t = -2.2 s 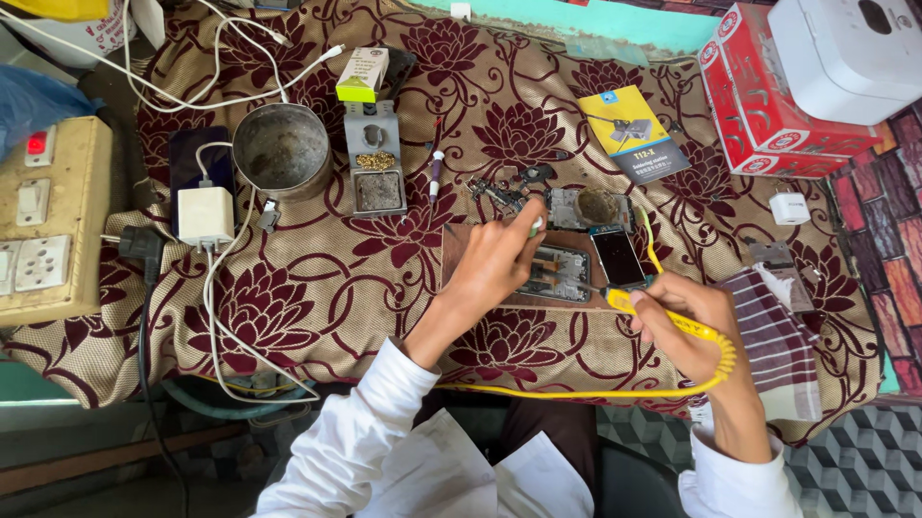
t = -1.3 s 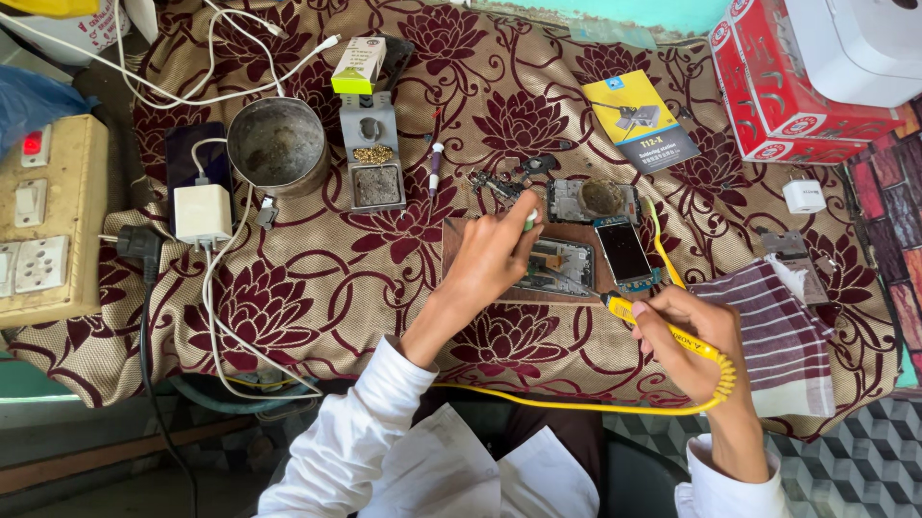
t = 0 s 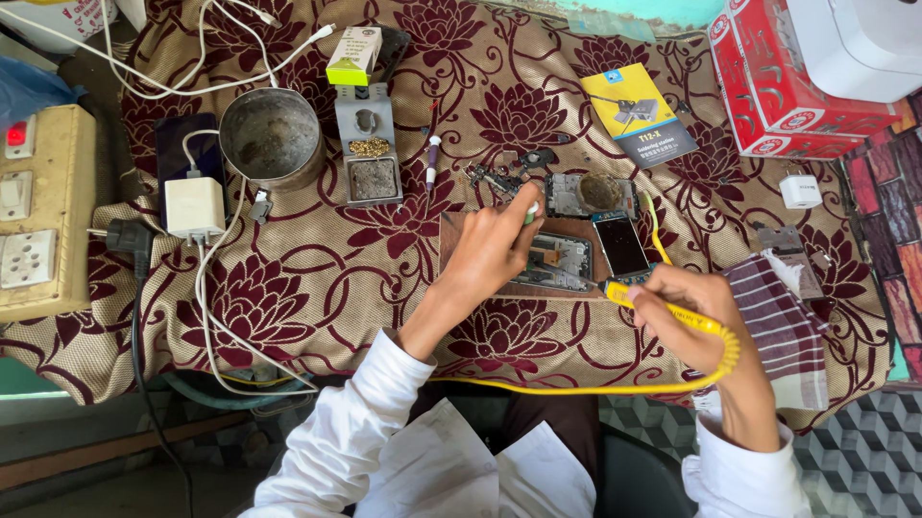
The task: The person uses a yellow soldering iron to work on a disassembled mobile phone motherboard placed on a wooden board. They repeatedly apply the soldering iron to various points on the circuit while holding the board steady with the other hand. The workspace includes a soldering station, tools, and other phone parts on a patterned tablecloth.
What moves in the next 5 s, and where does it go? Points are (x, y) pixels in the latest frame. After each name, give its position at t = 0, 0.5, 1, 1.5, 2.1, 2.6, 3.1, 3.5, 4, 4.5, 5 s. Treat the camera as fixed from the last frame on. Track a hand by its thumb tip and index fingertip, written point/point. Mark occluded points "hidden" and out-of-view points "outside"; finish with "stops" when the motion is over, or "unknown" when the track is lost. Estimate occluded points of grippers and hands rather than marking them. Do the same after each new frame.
yellow soldering iron: (643, 301) (644, 296) (648, 299) (653, 290) (646, 294) (649, 283) (643, 285) (646, 288) (641, 297) (639, 300) (643, 291)
right hand: (636, 300)/(643, 315) (635, 296)/(639, 306) (638, 300)/(638, 305) (646, 279)/(650, 300) (636, 292)/(638, 303) (639, 271)/(646, 292) (633, 282)/(642, 297) (637, 278)/(646, 298) (630, 293)/(634, 304) (629, 296)/(634, 308) (633, 281)/(640, 302)

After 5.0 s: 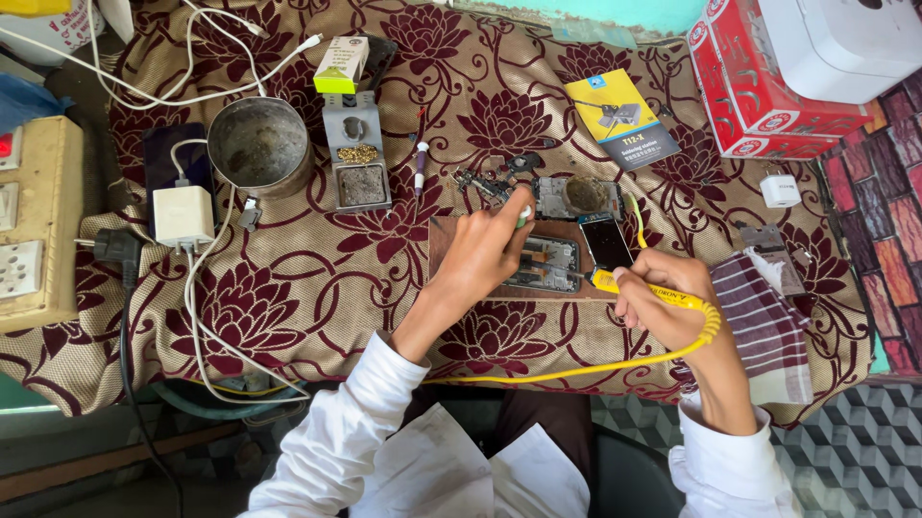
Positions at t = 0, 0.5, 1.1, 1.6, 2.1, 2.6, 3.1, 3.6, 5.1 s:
yellow soldering iron: (631, 288) (633, 289) (624, 295) (633, 284) (632, 286) (635, 283) (634, 279) (632, 285) (628, 323)
right hand: (621, 278)/(629, 298) (624, 274)/(628, 295) (611, 288)/(618, 303) (623, 271)/(630, 292) (619, 284)/(621, 294) (621, 274)/(631, 292) (623, 267)/(631, 286) (619, 282)/(623, 292) (625, 309)/(629, 329)

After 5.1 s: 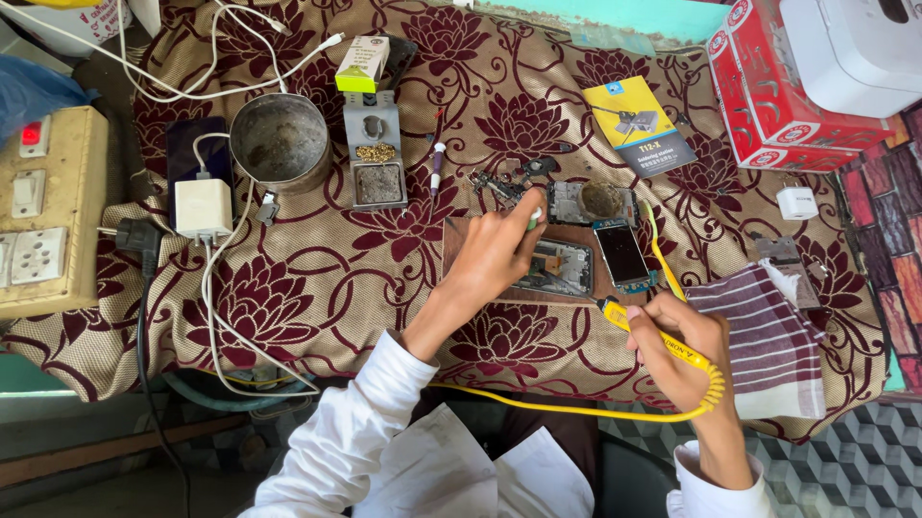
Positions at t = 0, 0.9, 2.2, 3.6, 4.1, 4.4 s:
yellow soldering iron: (638, 328) (641, 310) (613, 340) (637, 297) (626, 302) (618, 306)
left hand: (537, 228)/(538, 211) (537, 226)/(537, 203) (539, 225)/(538, 205) (540, 230)/(544, 205) (540, 225)/(544, 198) (541, 225)/(545, 193)
right hand: (635, 314)/(638, 335) (637, 294)/(643, 319) (605, 320)/(615, 338) (630, 281)/(635, 308) (616, 294)/(625, 312) (606, 299)/(622, 313)

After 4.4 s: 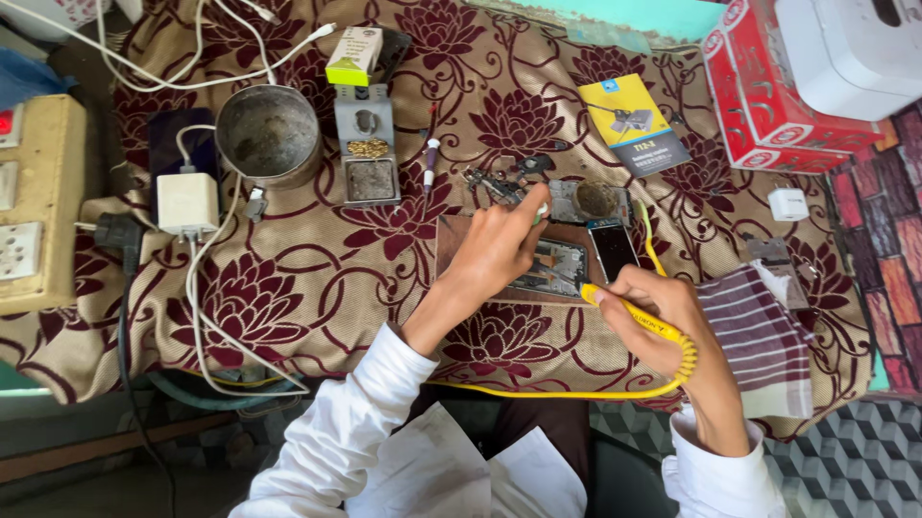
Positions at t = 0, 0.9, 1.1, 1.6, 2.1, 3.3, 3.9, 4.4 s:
yellow soldering iron: (617, 307) (590, 344) (576, 356) (579, 363) (589, 358) (613, 338) (614, 338) (607, 349)
right hand: (604, 300)/(620, 314) (580, 332)/(591, 345) (566, 346)/(577, 354) (568, 354)/(576, 355) (580, 345)/(589, 353) (605, 328)/(612, 345) (602, 328)/(613, 340) (602, 335)/(609, 344)

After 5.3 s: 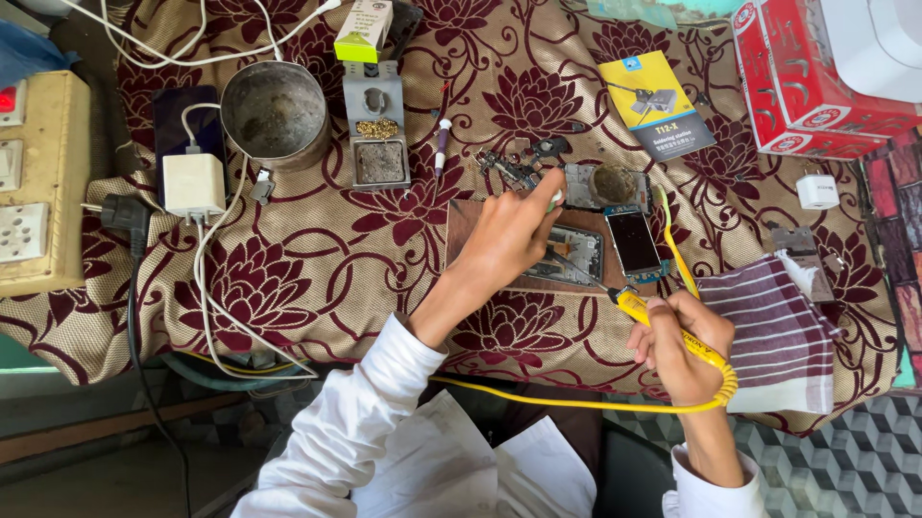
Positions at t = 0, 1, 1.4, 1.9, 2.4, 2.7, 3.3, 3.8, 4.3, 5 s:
yellow soldering iron: (650, 318) (648, 310) (643, 309) (642, 309) (632, 316) (622, 313) (581, 341) (565, 363) (568, 360) (594, 323)
right hand: (652, 301)/(651, 329) (647, 295)/(646, 318) (634, 306)/(632, 315) (639, 295)/(639, 315) (622, 311)/(626, 320) (610, 311)/(619, 319) (571, 335)/(578, 330) (554, 364)/(559, 352) (555, 350)/(564, 349) (582, 312)/(592, 324)

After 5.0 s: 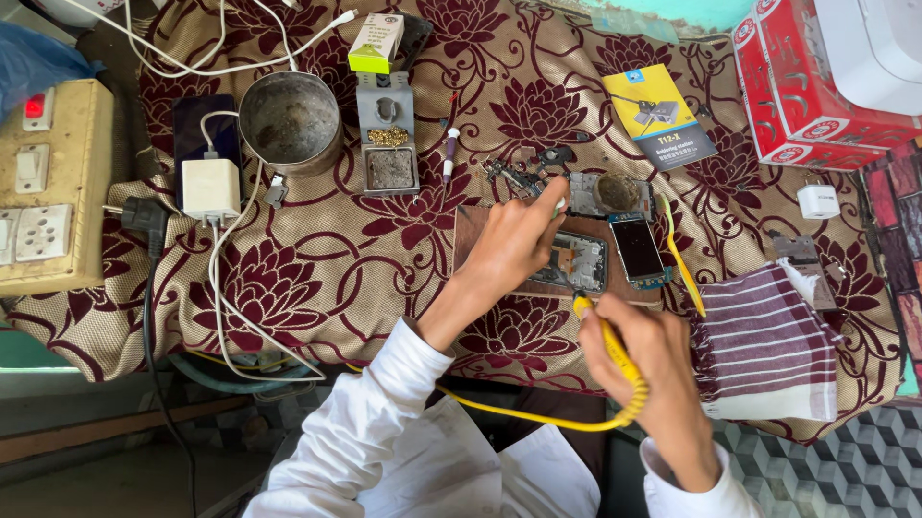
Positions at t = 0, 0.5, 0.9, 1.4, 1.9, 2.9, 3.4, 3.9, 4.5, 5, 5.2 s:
yellow soldering iron: (601, 328) (609, 347) (600, 346) (601, 335) (602, 332) (592, 337) (620, 346) (637, 339) (624, 342) (620, 337) (615, 328)
right hand: (588, 317)/(599, 329) (602, 331)/(614, 348) (591, 330)/(605, 350) (589, 320)/(602, 339) (588, 323)/(601, 331) (581, 325)/(591, 335) (604, 346)/(615, 324) (628, 330)/(641, 317) (616, 326)/(627, 323) (611, 322)/(622, 324) (607, 313)/(617, 315)

